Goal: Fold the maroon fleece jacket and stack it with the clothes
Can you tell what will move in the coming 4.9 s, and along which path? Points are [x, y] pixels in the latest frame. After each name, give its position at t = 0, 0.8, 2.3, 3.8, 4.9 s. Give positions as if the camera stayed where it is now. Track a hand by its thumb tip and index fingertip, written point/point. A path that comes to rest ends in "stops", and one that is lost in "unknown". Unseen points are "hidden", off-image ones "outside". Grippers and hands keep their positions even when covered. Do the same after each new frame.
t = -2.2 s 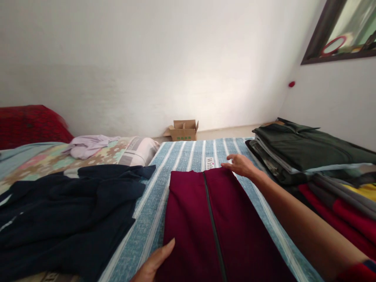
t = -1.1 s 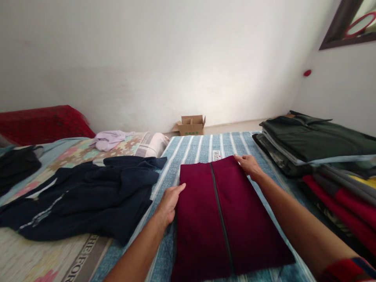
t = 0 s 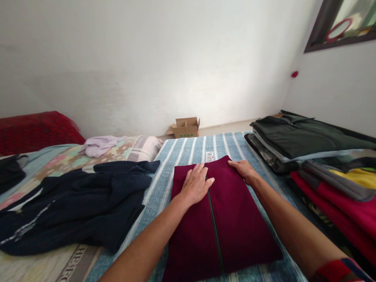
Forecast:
left hand: [212, 179]/[209, 171] [216, 183]/[210, 170] [175, 251]/[172, 243] [187, 233]/[189, 227] [181, 233]/[181, 242]
right hand: [227, 161]/[227, 169] [218, 174]/[218, 166] [195, 235]/[198, 207] [191, 231]/[195, 208] [190, 237]/[195, 209]

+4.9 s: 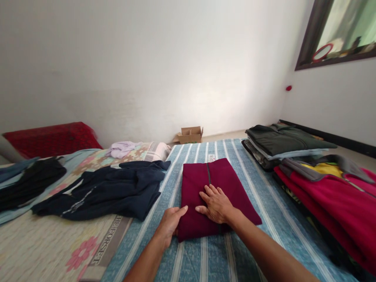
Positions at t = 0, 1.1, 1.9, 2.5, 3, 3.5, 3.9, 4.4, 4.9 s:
left hand: [189, 206]/[188, 214] [192, 216]/[191, 212] [190, 224]/[190, 219] [188, 219]/[184, 216] [210, 198]/[207, 188] [217, 199]/[210, 186] [217, 198]/[209, 187] [213, 198]/[207, 189] unknown
right hand: [195, 207]/[198, 193] [199, 216]/[201, 199] [200, 215]/[202, 200] [197, 213]/[200, 198] [215, 198]/[216, 187] [219, 205]/[223, 193] unknown

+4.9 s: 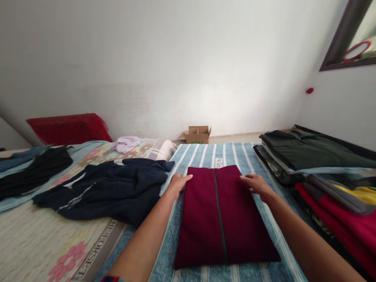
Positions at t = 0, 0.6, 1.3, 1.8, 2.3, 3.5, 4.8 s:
maroon fleece jacket: [221, 214] [221, 213] [225, 147] [228, 240] [232, 247] [227, 239] [229, 243]
right hand: [240, 176]/[241, 178] [233, 171]/[233, 172] [272, 149]/[270, 139] outside/[284, 281] [277, 269]/[266, 256] [242, 192]/[241, 195] [260, 244]/[247, 229]

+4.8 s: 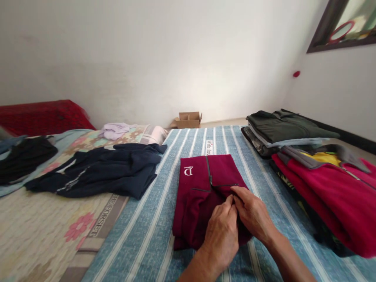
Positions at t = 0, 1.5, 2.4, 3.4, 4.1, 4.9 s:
left hand: [233, 222]/[240, 204] [171, 185]/[173, 189] [181, 185]/[181, 187] [178, 186]/[178, 192] [165, 195]/[164, 203] [198, 215]/[200, 199]
right hand: [237, 197]/[228, 190] [235, 205]/[230, 199] stops

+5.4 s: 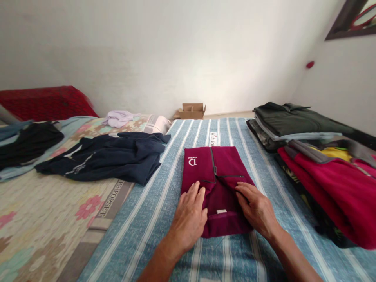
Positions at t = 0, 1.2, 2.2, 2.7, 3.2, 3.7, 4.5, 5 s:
left hand: [203, 209]/[206, 189] [195, 219]/[204, 190] [197, 212]/[197, 194] [194, 203]/[202, 197] [189, 209]/[199, 194] [201, 199]/[202, 188] [213, 194]/[213, 179] [224, 177]/[230, 174]
right hand: [239, 194]/[234, 190] [223, 196]/[214, 189] [214, 188]/[205, 188] [204, 197]/[201, 194] [206, 192]/[206, 194] [229, 182]/[219, 178] [233, 195]/[229, 183] [235, 196]/[228, 186]

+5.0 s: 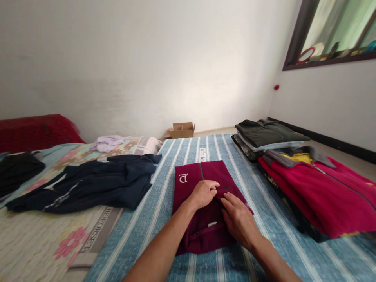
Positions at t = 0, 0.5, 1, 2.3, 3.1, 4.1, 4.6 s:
left hand: [215, 191]/[221, 188] [217, 192]/[222, 189] [216, 192]/[221, 193] [222, 196]/[223, 194] [222, 195]/[223, 194] stops
right hand: [226, 209]/[219, 200] [227, 210]/[220, 201] [228, 211]/[220, 203] [228, 185]/[225, 191] [240, 194]/[239, 198] [256, 245]/[263, 256] [244, 234]/[250, 248]

